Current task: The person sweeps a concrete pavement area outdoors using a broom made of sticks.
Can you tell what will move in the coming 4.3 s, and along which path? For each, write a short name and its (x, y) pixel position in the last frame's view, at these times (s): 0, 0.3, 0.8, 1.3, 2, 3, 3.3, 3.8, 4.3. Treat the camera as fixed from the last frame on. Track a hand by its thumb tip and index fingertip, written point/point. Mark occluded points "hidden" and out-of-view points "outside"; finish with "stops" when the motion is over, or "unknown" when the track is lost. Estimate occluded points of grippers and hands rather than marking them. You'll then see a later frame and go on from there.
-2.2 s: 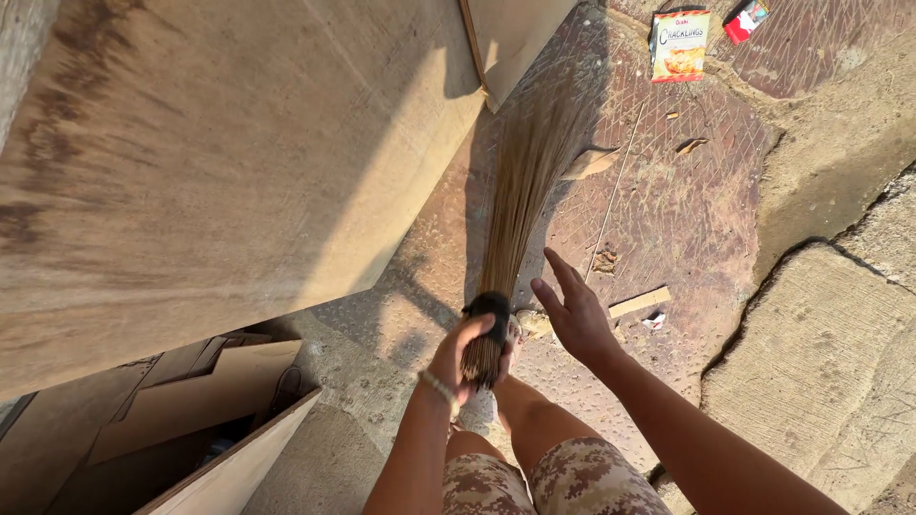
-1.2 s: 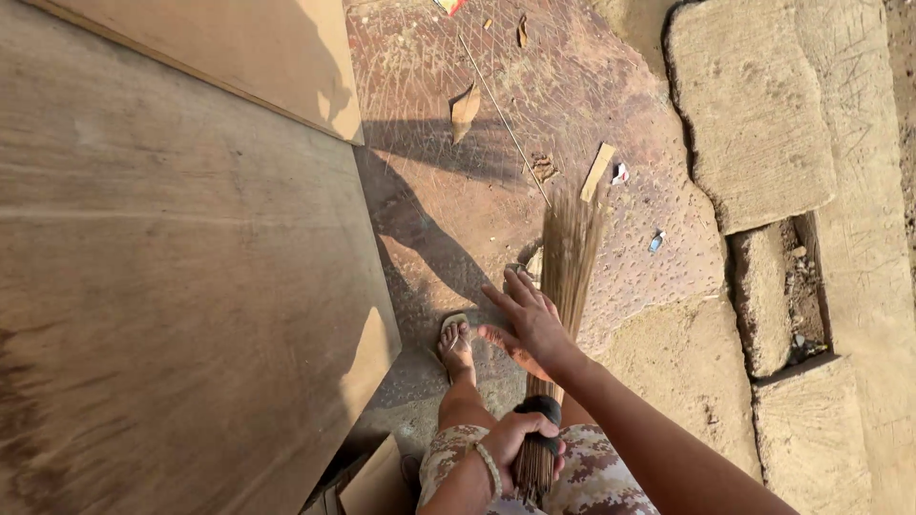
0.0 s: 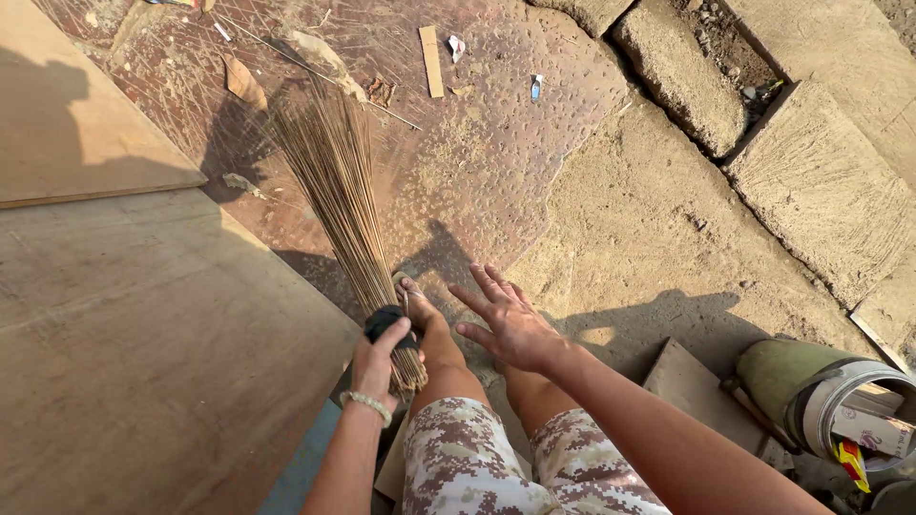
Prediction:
stick broom: (355, 243) (592, 322) (553, 286) (477, 211) (448, 134) (626, 146) (616, 116) (584, 63) (661, 61)
crumpled beige paper: (326, 63) (390, 68) outside outside stops
cardboard strip: (431, 61) (431, 61) (431, 61) (431, 61) (349, 28) (269, 18) stops
small green and white sachet: (537, 87) (537, 87) (537, 87) (537, 87) (537, 87) (537, 87) outside outside outside
left hand: (399, 321)/(403, 328) (543, 368)/(555, 380) (560, 347)/(562, 353) (504, 272)/(508, 274) (481, 220)/(489, 233) (592, 145)/(593, 153) (652, 195)/(647, 205) (584, 94)/(587, 114) (631, 77)/(636, 92)
right hand: (457, 332)/(451, 287) (518, 342)/(513, 299) (570, 291)/(575, 238) (577, 278)/(584, 231) (529, 157)/(530, 137) (632, 160)/(625, 148) (677, 142)/(664, 130) (722, 117)/(704, 107) (717, 69)/(704, 61)

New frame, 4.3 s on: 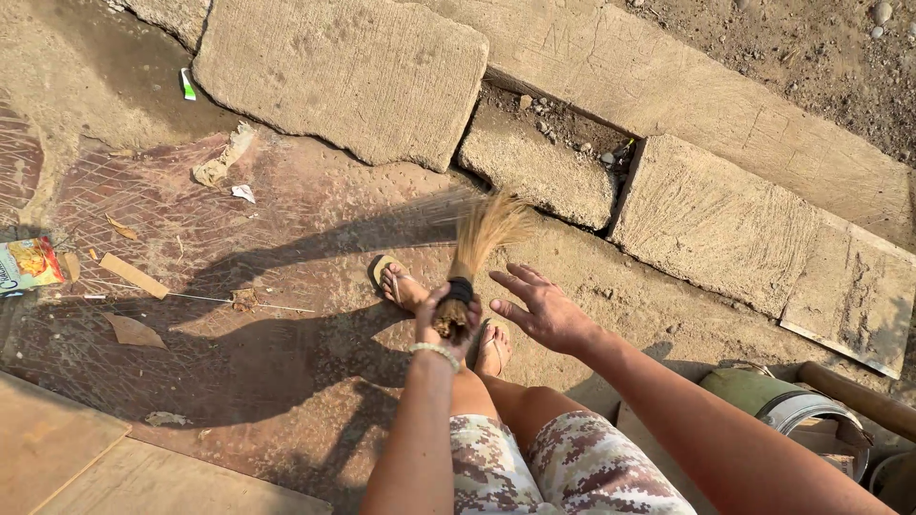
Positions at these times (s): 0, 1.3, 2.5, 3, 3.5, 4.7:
stick broom: (468, 260) (293, 259) (263, 77) outside outside outside
left hand: (442, 292)/(458, 290) (262, 295)/(295, 300) (264, 110)/(295, 127) (309, 21)/(347, 42) outside outside
right hand: (492, 310)/(493, 275) (356, 225)/(369, 207) (421, 17)/(431, 10) outside outside outside

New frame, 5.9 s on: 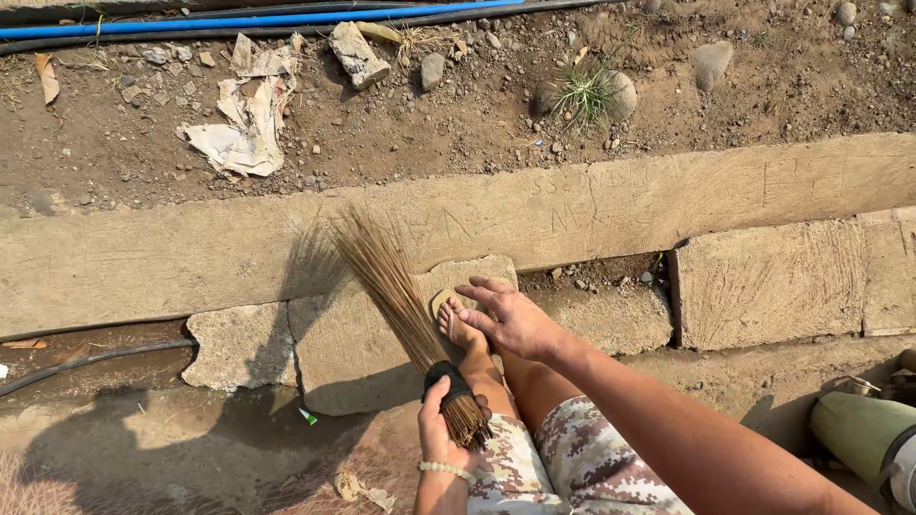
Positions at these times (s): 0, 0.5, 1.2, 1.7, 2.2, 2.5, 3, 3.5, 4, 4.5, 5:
stick broom: (408, 322) (351, 294) (720, 275) (681, 293) (663, 207) (736, 162) (678, 63) (650, 7) outside outside outside
left hand: (427, 377)/(441, 375) (352, 334)/(379, 332) (651, 277)/(666, 269) (698, 339)/(699, 351) (707, 271)/(704, 278) (711, 182)/(713, 192) (675, 112)/(684, 119) (667, 35)/(682, 46) outside outside outside
right hand: (464, 315)/(462, 286) (458, 312)/(460, 282) (676, 278)/(661, 258) (709, 265)/(691, 239) (753, 244)/(736, 220) (770, 190)/(750, 179) (715, 78)/(702, 70) (717, 8)/(700, 11) outside outside outside

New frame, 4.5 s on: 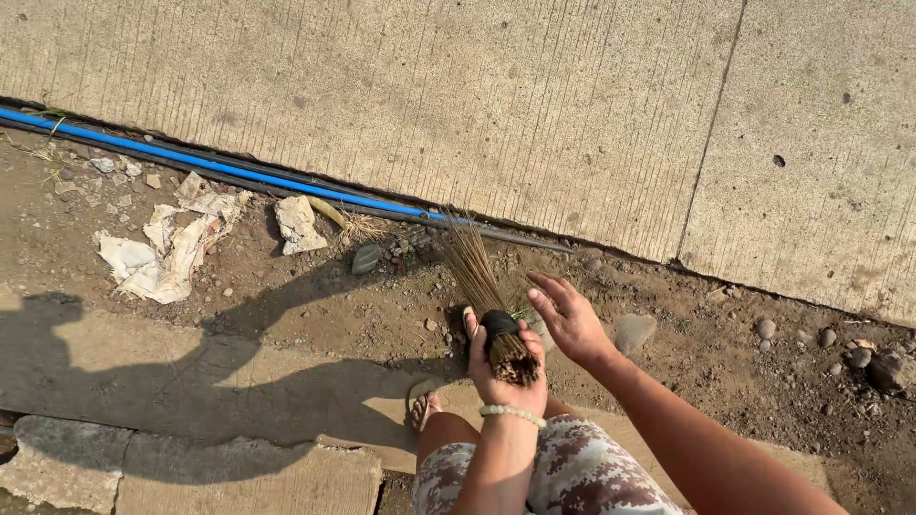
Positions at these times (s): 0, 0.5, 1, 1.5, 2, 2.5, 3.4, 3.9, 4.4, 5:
stick broom: (484, 298) (444, 291) (400, 265) (361, 268) (338, 274) (408, 358) (329, 311) (361, 381) (356, 355) (335, 296)
banana peel: (329, 212) (329, 212) (329, 212) (321, 215) (316, 224) (318, 238) (318, 238) (318, 238) (265, 317) (191, 392)
left hand: (472, 331)/(478, 316) (432, 323)/(467, 308) (382, 291)/(414, 268) (353, 293)/(372, 266) (329, 297)/(343, 271) (438, 387)/(459, 369) (350, 329)/(373, 311) (403, 387)/(420, 371) (398, 359)/(412, 352) (355, 326)/(384, 318)
right hand: (530, 294)/(529, 273) (507, 276)/(507, 258) (490, 278)/(491, 261) (482, 281)/(483, 266) (412, 266)/(409, 246) (418, 270)/(415, 255) (394, 308)/(399, 289) (373, 309)/(380, 290) (349, 310)/(362, 291) (270, 292)/(290, 277)

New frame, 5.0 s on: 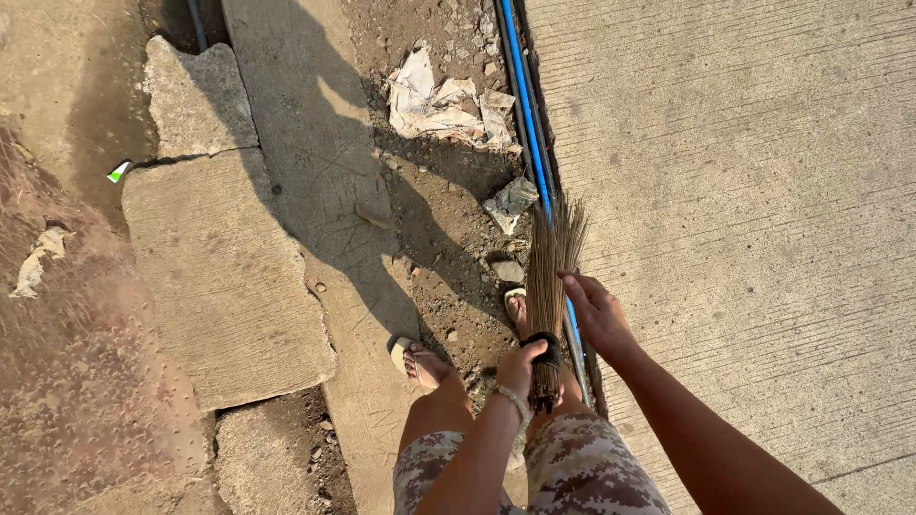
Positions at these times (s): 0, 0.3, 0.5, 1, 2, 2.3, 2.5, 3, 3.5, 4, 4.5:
stick broom: (547, 303) (541, 325) (513, 312) (527, 315) (454, 339) (420, 319) (451, 277) (360, 315) (278, 360) (266, 361) (257, 344)
banana peel: (375, 217) (375, 217) (375, 217) (375, 217) (375, 217) (375, 217) (375, 217) (304, 270) (147, 374) stops
small white scrap: hidden hidden hidden hidden (299, 261) (166, 336) stops
left hand: (541, 339)/(544, 351) (557, 364)/(558, 367) (544, 361)/(549, 364) (551, 346)/(550, 346) (486, 385)/(469, 379) (479, 347)/(458, 344) (455, 313)/(468, 307) (361, 347)/(378, 336) (302, 390)/(320, 381) (303, 415)/(303, 405) (298, 392)/(295, 373)
right hand: (569, 274)/(561, 268) (578, 233)/(569, 230) (578, 223)/(569, 223) (586, 212)/(576, 211) (541, 240)/(538, 236) (518, 257)/(504, 244) (484, 276)/(463, 252) (413, 278)/(402, 256) (272, 290)/(283, 272) (241, 293)/(263, 278) (230, 287)/(250, 273)

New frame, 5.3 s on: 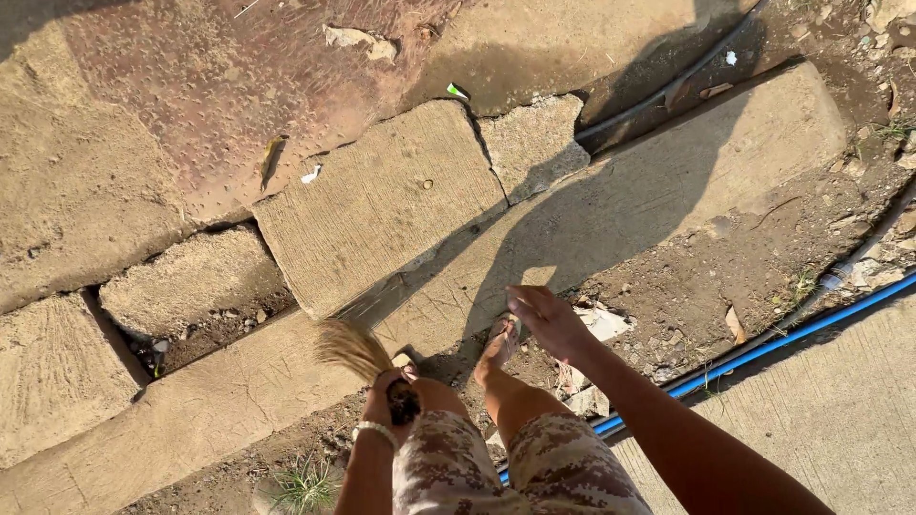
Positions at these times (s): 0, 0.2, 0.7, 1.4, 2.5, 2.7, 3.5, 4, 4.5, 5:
stick broom: (372, 365) (444, 362) (507, 271) (515, 257) (544, 283) (437, 205) (448, 129) (180, 278) (328, 93) (229, 112)
crumpled beige paper: (359, 42) (359, 42) (359, 42) (359, 42) (359, 42) (359, 42) (359, 42) (359, 42) outside outside
banana peel: (270, 162) (270, 162) (270, 162) (270, 162) (270, 162) (270, 162) (270, 162) (270, 162) outside outside
small white scrap: (311, 173) (311, 173) (311, 173) (311, 173) (311, 173) (311, 173) (311, 173) (311, 173) outside outside
left hand: (400, 376)/(401, 384) (452, 414)/(457, 417) (512, 295)/(519, 297) (525, 329)/(516, 325) (527, 306)/(529, 312) (438, 227)/(439, 245) (451, 154)/(473, 169) (207, 286)/(227, 296) (292, 150)/(330, 177) (258, 115)/(276, 133)
right hand: (512, 303)/(509, 288) (511, 301)/(507, 286) (555, 277)/(551, 261) (625, 263)/(613, 245) (602, 244)/(587, 234) (559, 231)/(551, 220) (457, 128)/(461, 129) (373, 102)/(374, 99) (317, 4)/(321, 9) outside

